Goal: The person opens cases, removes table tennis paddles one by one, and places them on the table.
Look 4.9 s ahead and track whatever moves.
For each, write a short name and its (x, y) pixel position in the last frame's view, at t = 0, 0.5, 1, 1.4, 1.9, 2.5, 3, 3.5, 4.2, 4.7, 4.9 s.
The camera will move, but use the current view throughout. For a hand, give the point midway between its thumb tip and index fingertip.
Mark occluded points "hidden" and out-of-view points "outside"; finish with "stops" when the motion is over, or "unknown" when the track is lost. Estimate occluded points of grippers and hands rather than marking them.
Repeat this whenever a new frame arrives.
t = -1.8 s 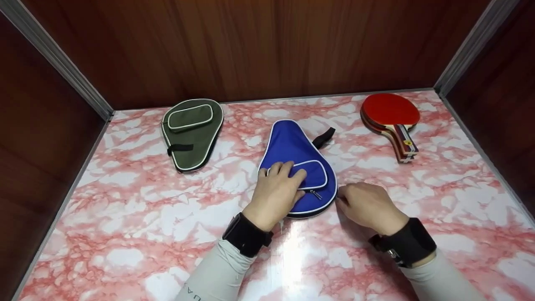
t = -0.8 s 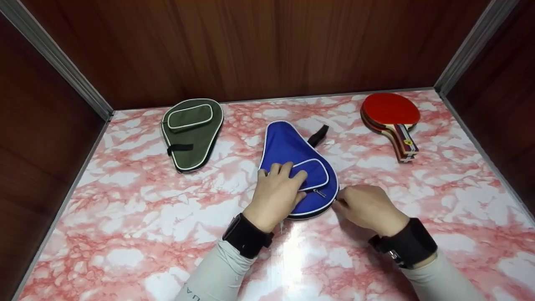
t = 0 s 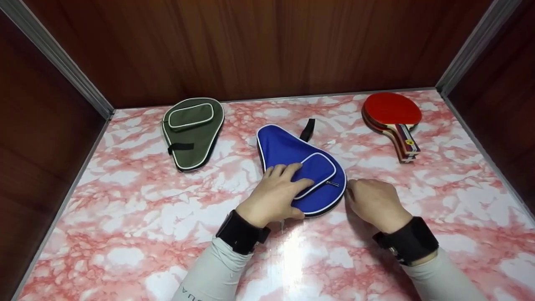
right hand: (353, 192) (351, 195) (350, 203) (349, 206) (349, 206) (349, 206) (346, 210) (356, 195) (362, 190) (360, 201) (358, 205)

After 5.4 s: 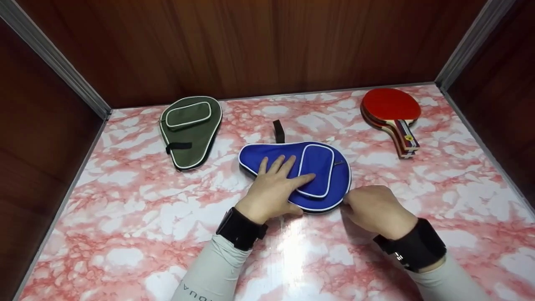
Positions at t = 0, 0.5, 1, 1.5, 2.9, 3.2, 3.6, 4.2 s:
right hand: (349, 208) (352, 198) (352, 196) (348, 202) (357, 189) (354, 192) (345, 200) (349, 194)

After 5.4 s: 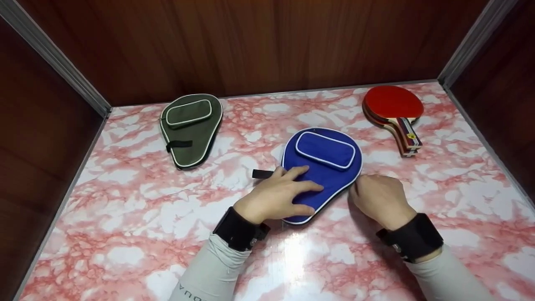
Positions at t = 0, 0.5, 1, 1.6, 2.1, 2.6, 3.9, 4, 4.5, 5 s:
blue paddle case: (316, 171) (317, 171) (317, 171) (316, 171) (316, 171) (313, 170) (304, 168) (304, 168) (303, 168) (289, 170)
right hand: (364, 188) (359, 189) (358, 191) (344, 193) (337, 203) (334, 203) (348, 203) (348, 204) (348, 204) (349, 189)

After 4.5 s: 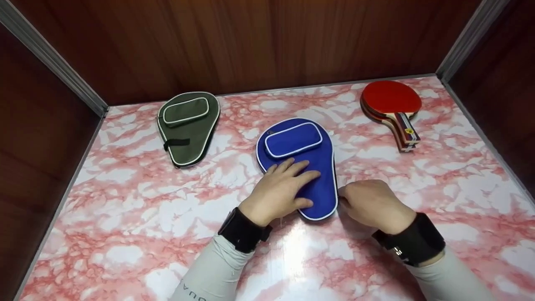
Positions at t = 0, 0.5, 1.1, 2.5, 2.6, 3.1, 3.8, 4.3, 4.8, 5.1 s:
blue paddle case: (301, 165) (286, 167) (286, 168) (285, 168) (285, 169) (279, 174) stops
right hand: (346, 200) (347, 185) (352, 191) (351, 201) (350, 200) (352, 195) (352, 198) (351, 207) (349, 209) (347, 210)

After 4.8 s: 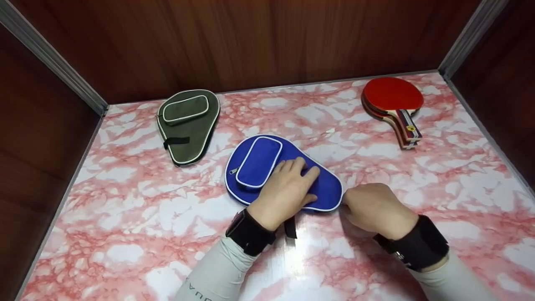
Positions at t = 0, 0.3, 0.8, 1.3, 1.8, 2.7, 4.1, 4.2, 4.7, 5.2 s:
blue paddle case: (278, 175) (278, 175) (276, 178) (275, 183) (274, 183) (274, 183) (292, 170) (296, 166) (291, 158) (292, 158)
left hand: (320, 183) (320, 183) (316, 179) (315, 179) (315, 179) (315, 179) (339, 194) (338, 196) (318, 178) (307, 166)
right hand: (350, 207) (348, 208) (353, 200) (352, 199) (352, 203) (338, 211) (354, 178) (354, 178) (353, 180) (351, 184)

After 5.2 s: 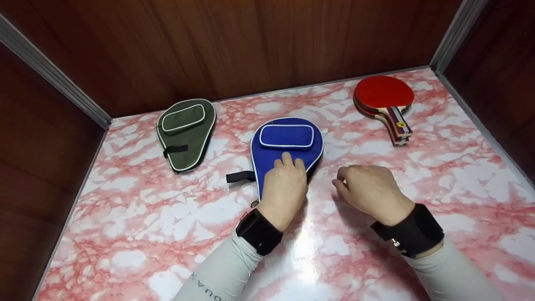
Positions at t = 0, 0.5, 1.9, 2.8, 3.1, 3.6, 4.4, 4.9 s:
blue paddle case: (284, 160) (283, 159) (279, 159) (260, 164) (258, 165) (256, 166) stops
red paddle with orange handle: hidden (288, 155) (288, 155) (288, 155) (288, 155) (274, 157) (278, 158) (292, 145)
left hand: (299, 167) (295, 168) (266, 171) (241, 183) (240, 184) (244, 186) (249, 194) (248, 196)
right hand: (343, 182) (340, 185) (334, 188) (306, 175) (285, 176) (283, 183) (302, 176) (317, 165)

